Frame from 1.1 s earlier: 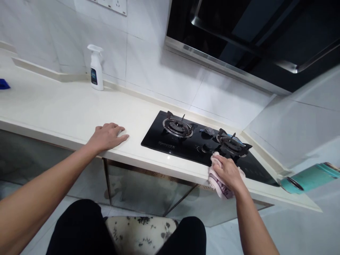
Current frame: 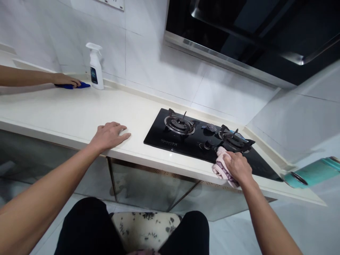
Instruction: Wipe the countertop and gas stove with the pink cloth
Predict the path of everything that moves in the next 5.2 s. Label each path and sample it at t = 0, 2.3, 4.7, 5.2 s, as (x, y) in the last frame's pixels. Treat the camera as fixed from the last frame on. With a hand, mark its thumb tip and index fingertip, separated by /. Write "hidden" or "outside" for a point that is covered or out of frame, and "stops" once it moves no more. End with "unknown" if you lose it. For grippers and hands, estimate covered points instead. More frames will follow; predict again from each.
pink cloth with purple stripe: (225, 167) hidden (265, 174) (261, 178)

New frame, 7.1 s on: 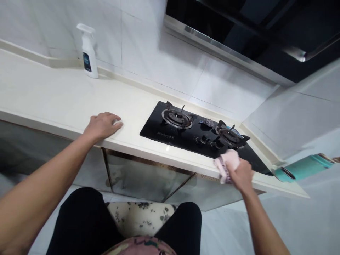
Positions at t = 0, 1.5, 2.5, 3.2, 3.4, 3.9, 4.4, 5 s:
pink cloth with purple stripe: (227, 165) (141, 146) (127, 146) (141, 149) (102, 137) (105, 142) (173, 158) (58, 130)
left hand: (121, 122)/(119, 121) (174, 161)/(173, 145) (155, 151)/(152, 150) (156, 154)/(153, 145) (115, 135)/(111, 130) (111, 140)/(110, 136) (186, 167)/(181, 158) (63, 121)/(62, 120)
right hand: (227, 162)/(233, 161) (197, 167)/(197, 160) (197, 165)/(198, 160) (197, 167)/(199, 160) (197, 167)/(198, 160) (196, 166)/(197, 160) (198, 167)/(200, 160) (198, 169)/(200, 160)

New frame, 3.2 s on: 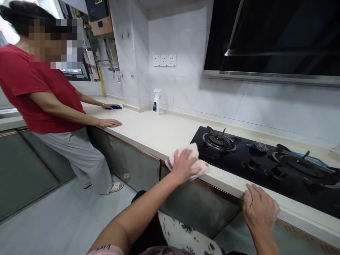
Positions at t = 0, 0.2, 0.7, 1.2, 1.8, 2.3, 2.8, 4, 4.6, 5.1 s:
pink cloth with purple stripe: (187, 161) (162, 150) (164, 153) (216, 175) (143, 144) (154, 149) (211, 173) (163, 154) (226, 176) (208, 171)
left hand: (200, 168)/(197, 160) (170, 149)/(167, 145) (168, 152)/(167, 149) (232, 188)/(225, 177) (146, 139)/(145, 138) (158, 146)/(156, 145) (227, 183)/(220, 175) (169, 153)/(167, 150) (240, 196)/(242, 179) (191, 153)/(191, 153)

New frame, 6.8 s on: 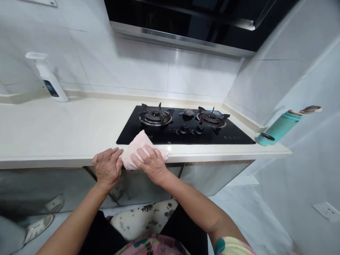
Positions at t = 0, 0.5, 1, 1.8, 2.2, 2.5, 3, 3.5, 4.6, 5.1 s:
pink cloth with purple stripe: (141, 151) (213, 152) (246, 151) (175, 152) (129, 155) (125, 155) (135, 159) hidden hidden (74, 166)
left hand: (121, 157)/(123, 150) (121, 158)/(122, 151) (122, 158)/(122, 151) (127, 159)/(129, 152) (112, 174)/(106, 172) (124, 164)/(128, 167) (135, 152)/(143, 152) unknown
right hand: (139, 162)/(132, 157) (213, 160)/(215, 157) (234, 159)/(241, 150) (173, 162)/(170, 155) (127, 165)/(117, 156) (134, 174)/(118, 160) (149, 151)/(144, 142) (158, 152)/(158, 148) (156, 155)/(157, 150) (153, 155)/(154, 151)

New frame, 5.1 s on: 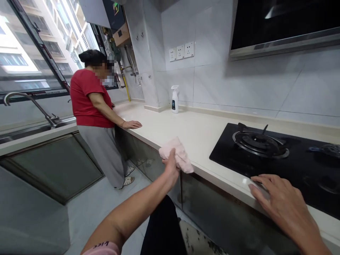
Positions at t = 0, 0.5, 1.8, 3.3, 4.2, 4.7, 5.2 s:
pink cloth with purple stripe: (176, 155) hidden (252, 194) (256, 200) (205, 142) (205, 155) (204, 158)
right hand: (254, 188)/(252, 181) (258, 187)/(255, 182) (264, 179)/(255, 174) (269, 179)/(257, 176) (270, 179)/(258, 178) (263, 184)/(257, 180) (260, 186)/(255, 182)

